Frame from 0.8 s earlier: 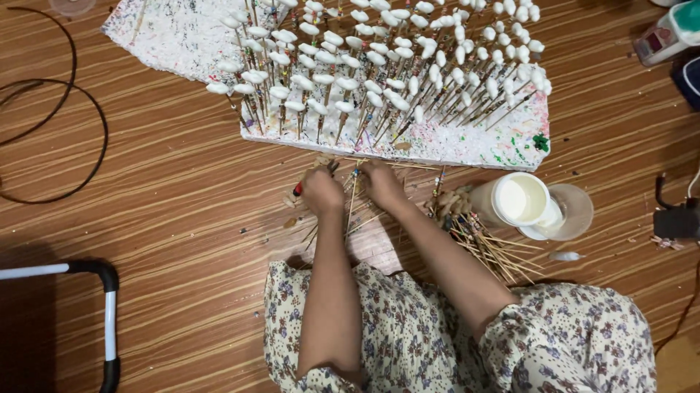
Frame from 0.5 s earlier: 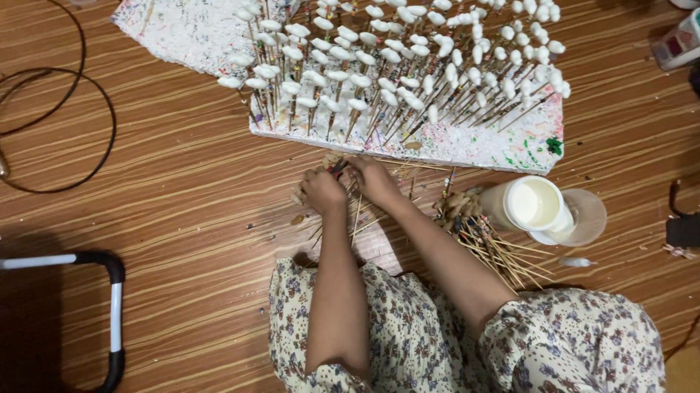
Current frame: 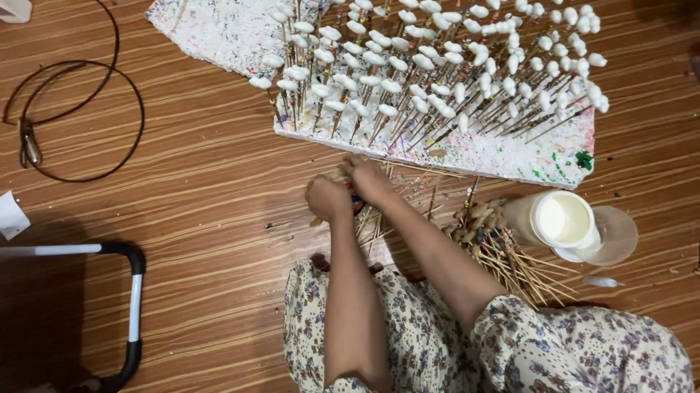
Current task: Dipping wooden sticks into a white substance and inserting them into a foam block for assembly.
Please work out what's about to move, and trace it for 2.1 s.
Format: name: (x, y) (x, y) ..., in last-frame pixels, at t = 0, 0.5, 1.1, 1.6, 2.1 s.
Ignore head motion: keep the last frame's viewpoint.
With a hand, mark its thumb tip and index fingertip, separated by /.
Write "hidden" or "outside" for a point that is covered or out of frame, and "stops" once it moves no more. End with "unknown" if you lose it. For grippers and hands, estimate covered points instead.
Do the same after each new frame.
wooden stick with blue band: hidden hidden (399, 187) (433, 186) (474, 181)
left hand: (332, 182)/(330, 185) (359, 185)/(363, 185) (398, 192)/(391, 188) (415, 187)/(406, 188) (451, 187)/(451, 168)
right hand: (354, 180)/(347, 171) (382, 180)/(376, 174) (429, 180)/(431, 170) (457, 177)/(459, 165) (483, 172)/(492, 157)

